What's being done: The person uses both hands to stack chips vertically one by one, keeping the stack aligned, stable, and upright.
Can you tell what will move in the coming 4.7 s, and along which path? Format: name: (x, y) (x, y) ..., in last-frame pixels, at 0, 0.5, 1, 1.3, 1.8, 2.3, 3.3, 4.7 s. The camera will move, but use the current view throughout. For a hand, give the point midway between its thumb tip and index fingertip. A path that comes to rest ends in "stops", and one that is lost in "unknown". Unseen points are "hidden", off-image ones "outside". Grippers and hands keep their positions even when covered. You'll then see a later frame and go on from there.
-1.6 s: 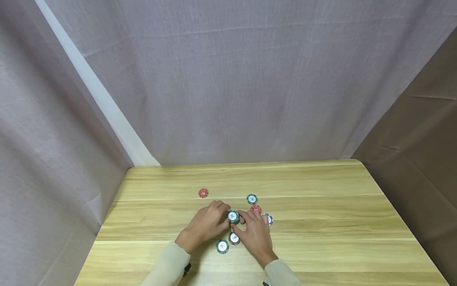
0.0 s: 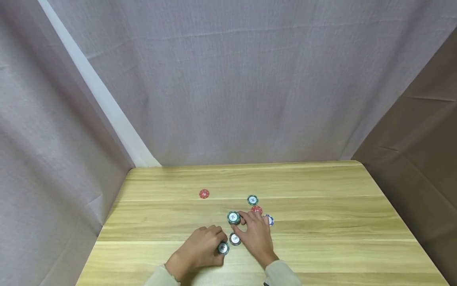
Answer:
green poker chip: (223, 248) (223, 244) (225, 229) (228, 218) (231, 215) stops
left hand: (230, 248) (232, 244) (234, 229) (238, 218) (239, 212) (241, 213) (227, 202) (213, 197)

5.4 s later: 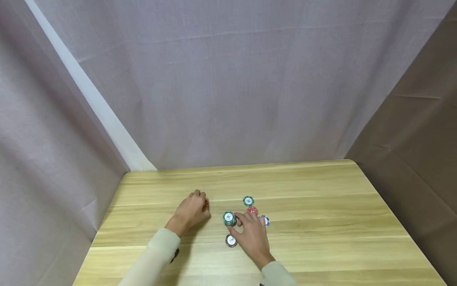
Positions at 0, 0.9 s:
left hand: (211, 205) (237, 212)

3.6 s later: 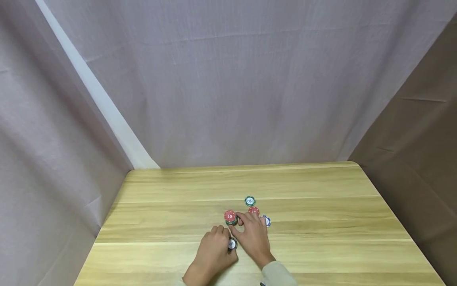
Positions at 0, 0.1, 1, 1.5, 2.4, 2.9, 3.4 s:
black poker chip: (231, 244) (231, 244) (226, 228) (230, 213) stops
left hand: (237, 243) (236, 245) (235, 229) (237, 214) (238, 215) (235, 210) (228, 215)

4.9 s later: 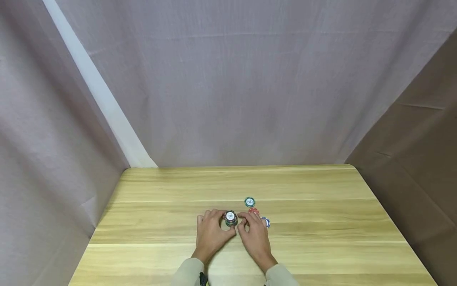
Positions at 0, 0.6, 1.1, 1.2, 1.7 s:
right hand: (248, 218) (251, 216) (254, 215) (254, 214) (260, 205)

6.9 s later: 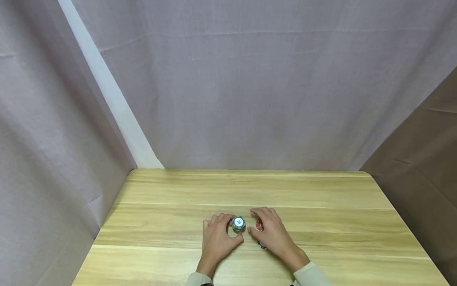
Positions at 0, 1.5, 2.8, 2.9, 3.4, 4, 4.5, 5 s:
red poker chip: (259, 226) (263, 226) (253, 219) (252, 218) (241, 221) stops
right hand: (257, 218) (269, 225) (259, 216) (257, 215) (248, 220) (245, 220) (252, 219) (275, 231)

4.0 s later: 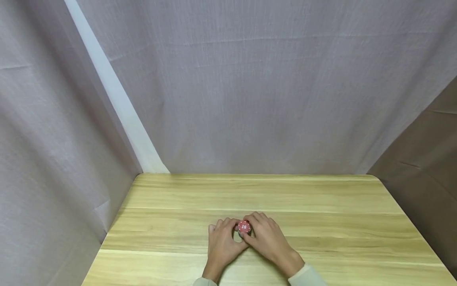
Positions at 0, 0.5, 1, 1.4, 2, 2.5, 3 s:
blue poker chip: hidden hidden (278, 240) (278, 240) (282, 243) (280, 241) (271, 231)
right hand: (250, 225) (257, 223) (280, 236) (283, 239) (288, 245) (286, 241) (275, 229)

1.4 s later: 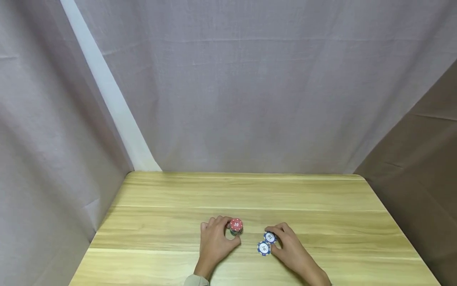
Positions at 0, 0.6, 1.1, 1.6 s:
blue poker chip: (270, 238) (273, 241) (272, 238) (263, 228)
right hand: (275, 237) (279, 242) (278, 238) (268, 227)

